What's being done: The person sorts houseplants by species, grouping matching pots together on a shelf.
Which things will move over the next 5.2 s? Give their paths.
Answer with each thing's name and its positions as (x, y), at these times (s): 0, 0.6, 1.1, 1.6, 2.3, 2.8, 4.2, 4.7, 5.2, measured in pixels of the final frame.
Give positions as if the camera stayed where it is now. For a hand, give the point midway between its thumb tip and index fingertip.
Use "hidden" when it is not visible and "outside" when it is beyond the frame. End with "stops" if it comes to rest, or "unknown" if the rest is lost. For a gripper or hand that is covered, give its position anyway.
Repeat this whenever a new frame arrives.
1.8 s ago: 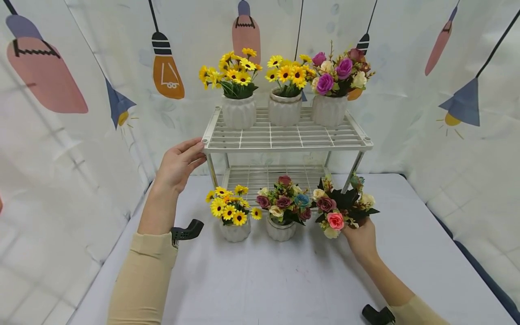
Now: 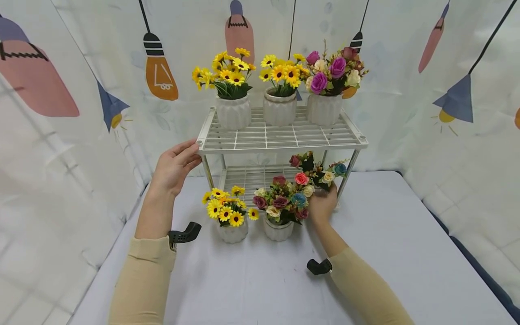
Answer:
white pot of mauve, cream and blue roses: (279, 212) (279, 212) (279, 212) (279, 212) (281, 210) (280, 210) (285, 186) (281, 178) (280, 178)
right hand: (315, 186) (312, 198) (299, 218) (281, 226) (272, 223) (272, 223) (275, 199) (274, 188) (273, 187)

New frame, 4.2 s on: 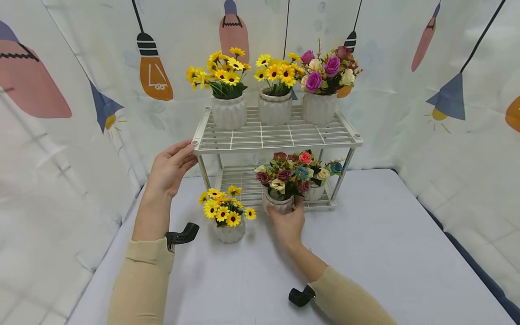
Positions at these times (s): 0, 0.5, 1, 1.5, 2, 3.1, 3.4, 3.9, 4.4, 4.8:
white pot of yellow daisies: (228, 215) (228, 215) (228, 215) (228, 215) (228, 215) (229, 214) (230, 213) (234, 215) (242, 192) (240, 185)
right hand: (272, 198) (270, 187) (270, 187) (267, 204) (246, 220) (219, 222) (220, 222) (224, 223) (236, 200) (234, 189)

